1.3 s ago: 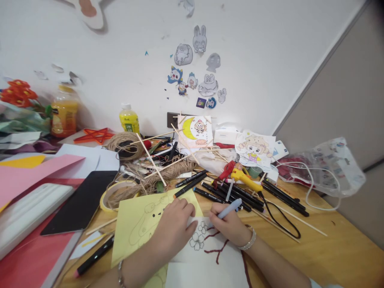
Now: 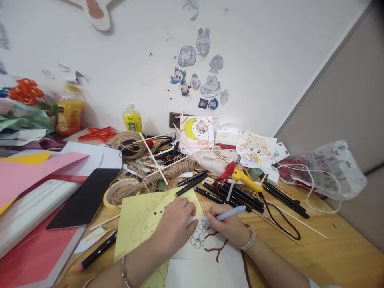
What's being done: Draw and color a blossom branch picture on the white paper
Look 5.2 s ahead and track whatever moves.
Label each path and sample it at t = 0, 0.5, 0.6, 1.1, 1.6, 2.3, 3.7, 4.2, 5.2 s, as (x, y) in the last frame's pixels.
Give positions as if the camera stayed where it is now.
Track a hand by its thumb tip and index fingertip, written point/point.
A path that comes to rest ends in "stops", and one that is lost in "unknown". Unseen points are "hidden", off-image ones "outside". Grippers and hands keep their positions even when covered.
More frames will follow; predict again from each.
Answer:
light blue pen: (229, 214) (229, 214) (228, 215) (228, 216) (229, 212) (229, 213) (227, 215) (229, 214) (254, 216)
white paper with blossom branch drawing: (207, 260) (207, 260) (207, 260) (207, 260) (207, 260) (207, 260) (207, 260) (207, 260) (202, 240)
left hand: (194, 220)/(193, 218) (194, 220)/(193, 218) (194, 220)/(193, 218) (194, 220)/(194, 218) (195, 221)/(194, 218) (194, 220)/(193, 218) (195, 220)/(194, 218) (195, 220)/(194, 217) (182, 195)/(181, 198)
right hand: (207, 214)/(217, 224) (206, 214)/(217, 224) (207, 214)/(218, 224) (208, 214)/(218, 223) (209, 213)/(220, 221) (207, 215)/(217, 224) (206, 216)/(215, 225) (205, 216)/(215, 225) (231, 194)/(222, 195)

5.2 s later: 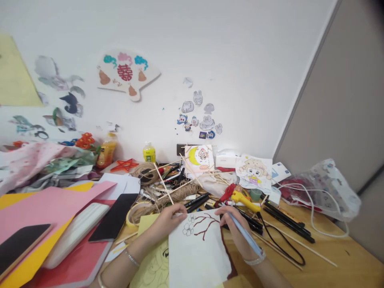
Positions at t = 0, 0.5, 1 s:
light blue pen: (245, 234) (233, 228) (220, 245)
white paper with blossom branch drawing: (199, 249) (200, 237) (194, 253)
left hand: (186, 215)/(186, 218) (181, 222)/(183, 206) (176, 217)/(180, 210)
right hand: (225, 213)/(218, 214) (216, 221)/(218, 211) (217, 231)/(210, 221)

